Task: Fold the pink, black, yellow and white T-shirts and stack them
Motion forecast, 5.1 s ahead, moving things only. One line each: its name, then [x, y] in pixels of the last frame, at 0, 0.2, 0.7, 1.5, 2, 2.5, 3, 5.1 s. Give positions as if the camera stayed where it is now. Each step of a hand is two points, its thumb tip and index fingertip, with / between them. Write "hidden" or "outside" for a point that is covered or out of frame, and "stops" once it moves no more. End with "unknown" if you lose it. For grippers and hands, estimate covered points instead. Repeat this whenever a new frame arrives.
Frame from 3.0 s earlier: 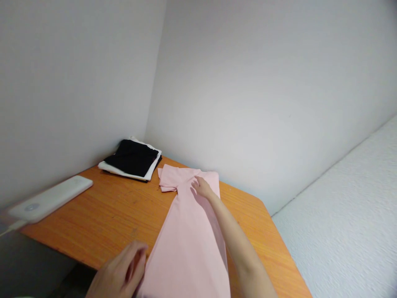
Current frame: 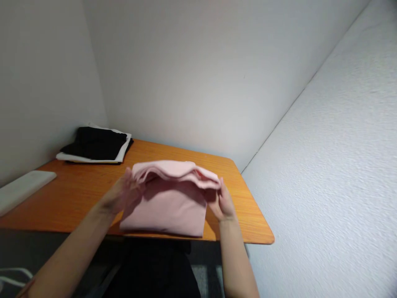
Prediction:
pink T-shirt: [167, 199] [171, 192] [207, 190] [250, 202] stops
black T-shirt with heart print: [95, 143] [95, 143] [95, 143] [95, 143] [95, 140] [97, 129] [175, 216] [173, 185]
right hand: [218, 183]/[204, 186] [205, 187]/[201, 191] [235, 210]/[234, 212] [235, 219]/[239, 206] unknown

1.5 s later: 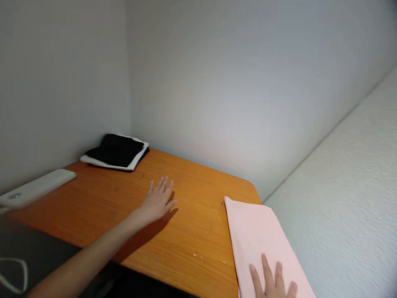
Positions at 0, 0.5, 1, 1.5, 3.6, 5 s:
black T-shirt with heart print: [116, 151] [111, 146] [110, 137] [162, 253] [172, 207] [176, 189]
left hand: [175, 200]/[172, 183] [119, 163]/[118, 162] [109, 136]/[112, 139] [152, 286]/[168, 274] [148, 163]/[149, 156] [208, 222]/[211, 220]

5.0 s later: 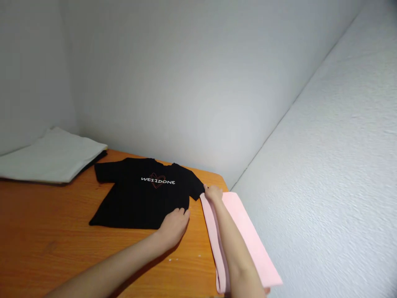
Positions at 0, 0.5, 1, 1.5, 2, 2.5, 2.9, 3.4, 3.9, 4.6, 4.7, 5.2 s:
black T-shirt with heart print: [148, 194] [149, 196] [153, 208] [137, 220] [137, 224] [139, 217] [135, 214] [140, 208] [129, 228] [120, 265] [118, 272] [119, 269]
left hand: [185, 222]/[187, 219] [183, 218]/[186, 220] [180, 225]/[182, 222] [107, 252]/[107, 250] [109, 178]/[105, 178] [116, 175]/[116, 175] [121, 175]/[114, 174] [137, 164]/[131, 172] [146, 204]/[150, 193] outside outside [108, 239]/[93, 250]

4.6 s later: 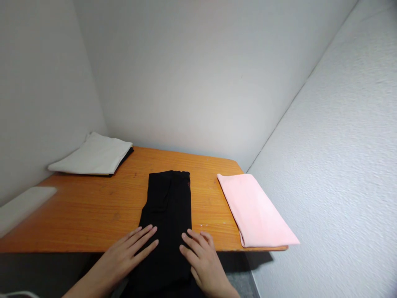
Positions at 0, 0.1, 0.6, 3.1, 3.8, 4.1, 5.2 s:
black T-shirt with heart print: [166, 228] [166, 231] [166, 230] [256, 212] stops
white T-shirt: [93, 156] [93, 156] [93, 156] [154, 192] [180, 222] [165, 238] [177, 248]
left hand: [132, 256]/[157, 249] [137, 259]/[150, 250] [154, 210]/[144, 218] [153, 205]/[158, 198] unknown
right hand: [195, 260]/[180, 252] [194, 254]/[184, 254] [188, 220]/[193, 214] unknown

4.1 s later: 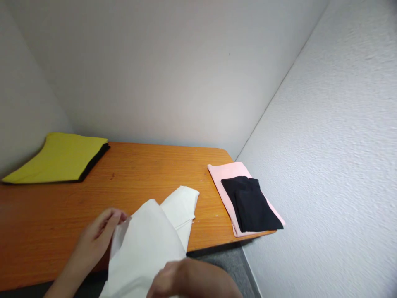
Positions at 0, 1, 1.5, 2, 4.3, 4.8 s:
white T-shirt: [152, 244] [162, 273] outside [154, 214] [155, 214] [144, 215]
left hand: [118, 216]/[121, 221] [150, 221]/[146, 229] unknown

